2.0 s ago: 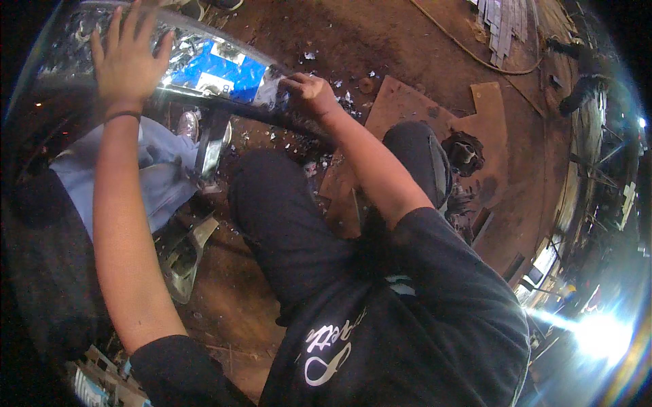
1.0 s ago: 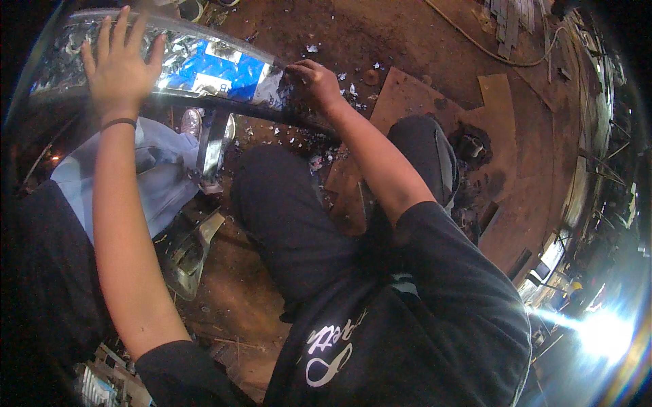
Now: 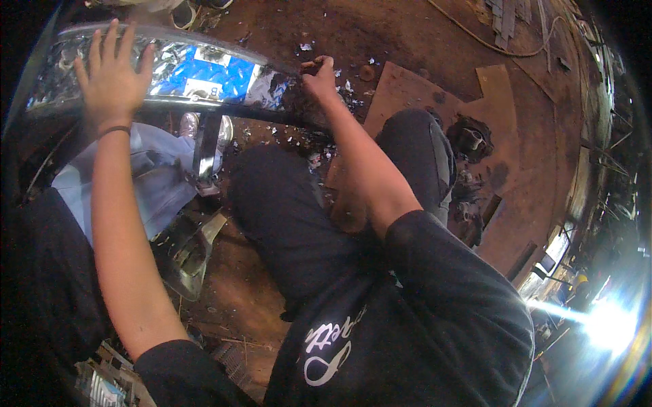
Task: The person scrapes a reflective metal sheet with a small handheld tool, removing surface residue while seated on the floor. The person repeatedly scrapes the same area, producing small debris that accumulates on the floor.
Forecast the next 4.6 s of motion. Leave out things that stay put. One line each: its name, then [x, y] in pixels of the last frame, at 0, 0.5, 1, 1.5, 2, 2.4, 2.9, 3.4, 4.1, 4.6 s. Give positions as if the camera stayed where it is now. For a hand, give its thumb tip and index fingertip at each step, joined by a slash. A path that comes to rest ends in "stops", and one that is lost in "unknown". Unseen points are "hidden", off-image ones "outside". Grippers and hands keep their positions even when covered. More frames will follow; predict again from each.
small scraping tool: [305, 68] [280, 78] [278, 75] [277, 75] [280, 75] [278, 73] [284, 69] [285, 67] [288, 65] [289, 69]
right hand: [302, 73]/[312, 61] [278, 78]/[301, 62] [276, 78]/[300, 60] [277, 77]/[299, 57] [279, 77]/[303, 56] [278, 76]/[301, 56] [282, 76]/[291, 52] [286, 71]/[286, 49] [285, 71]/[289, 54] [282, 74]/[284, 62]

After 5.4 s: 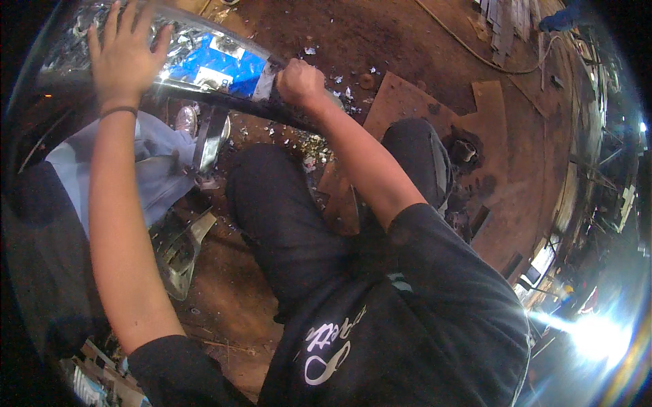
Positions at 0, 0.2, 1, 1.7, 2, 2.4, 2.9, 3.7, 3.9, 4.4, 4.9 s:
small scraping tool: [279, 71] [294, 69] [284, 75] [287, 77] [284, 78] [289, 74] [286, 69] [288, 74] [287, 72] [289, 74] [280, 74]

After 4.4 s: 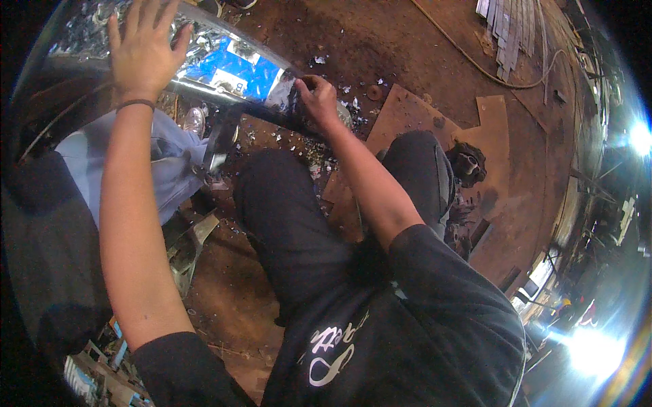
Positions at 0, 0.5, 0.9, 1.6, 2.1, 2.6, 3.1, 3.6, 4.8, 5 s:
small scraping tool: [301, 81] [291, 81] [298, 84] [288, 75] [305, 89] [294, 78] [286, 73] [297, 84] [291, 81] [303, 87]
right hand: [297, 82]/[303, 79] [295, 79]/[302, 80] [298, 82]/[301, 81] [293, 76]/[299, 82] [305, 80]/[307, 85] [302, 79]/[304, 82] [293, 73]/[298, 81] [297, 83]/[300, 81] [292, 78]/[297, 81] [322, 74]/[323, 73]

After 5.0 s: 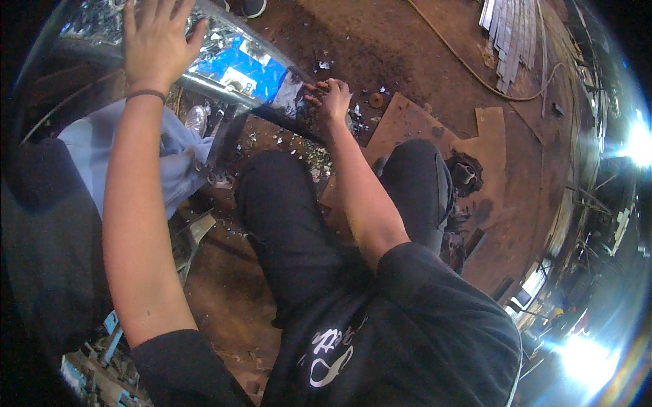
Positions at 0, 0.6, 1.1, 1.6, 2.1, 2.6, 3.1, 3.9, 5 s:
small scraping tool: [309, 91] [297, 87] [297, 87] [296, 89] [297, 88] [305, 87] [296, 90] [302, 92] [292, 101]
right hand: [328, 79]/[329, 78] [294, 86]/[323, 73] [292, 89]/[315, 73] [295, 91]/[320, 73] [296, 90]/[319, 71] [301, 89]/[310, 84] [301, 88]/[307, 91] [300, 95]/[301, 87] [288, 107]/[298, 93]

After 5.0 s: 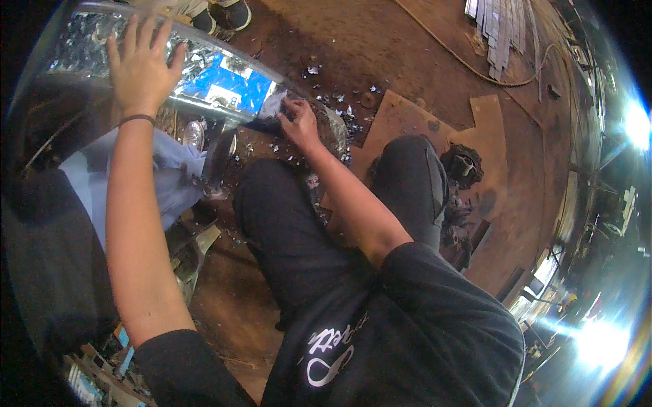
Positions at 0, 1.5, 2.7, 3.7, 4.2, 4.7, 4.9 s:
small scraping tool: [282, 109] [289, 104] [297, 109] [286, 109] [287, 105] [291, 113] [286, 108]
right hand: [279, 116]/[287, 100] [292, 112]/[292, 100] [296, 111]/[299, 105] [286, 114]/[290, 106] [288, 122]/[287, 105] [293, 126]/[291, 107] [290, 125]/[285, 108]

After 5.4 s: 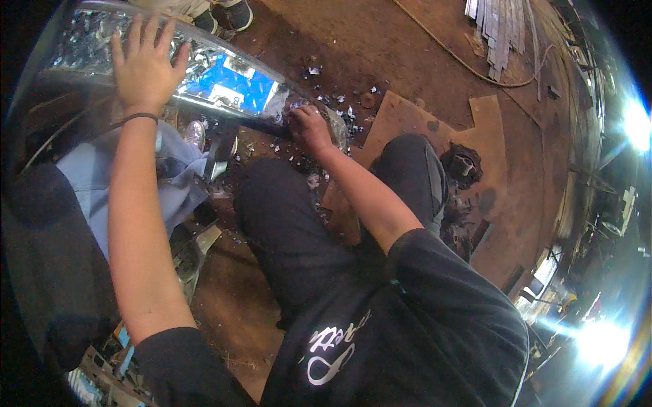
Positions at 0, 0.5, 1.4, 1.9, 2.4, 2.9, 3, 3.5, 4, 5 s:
small scraping tool: [291, 112] [284, 114] [291, 109] [296, 111] [291, 119] [296, 107] [292, 111] [298, 140] [293, 104] [295, 104]
right hand: [294, 123]/[290, 112] [293, 126]/[287, 111] [291, 111]/[298, 112] [295, 111]/[298, 112] [291, 116]/[290, 121] [290, 106]/[291, 116] [291, 107]/[292, 118] [295, 139]/[302, 140] [293, 108]/[297, 103] [295, 104]/[298, 103]

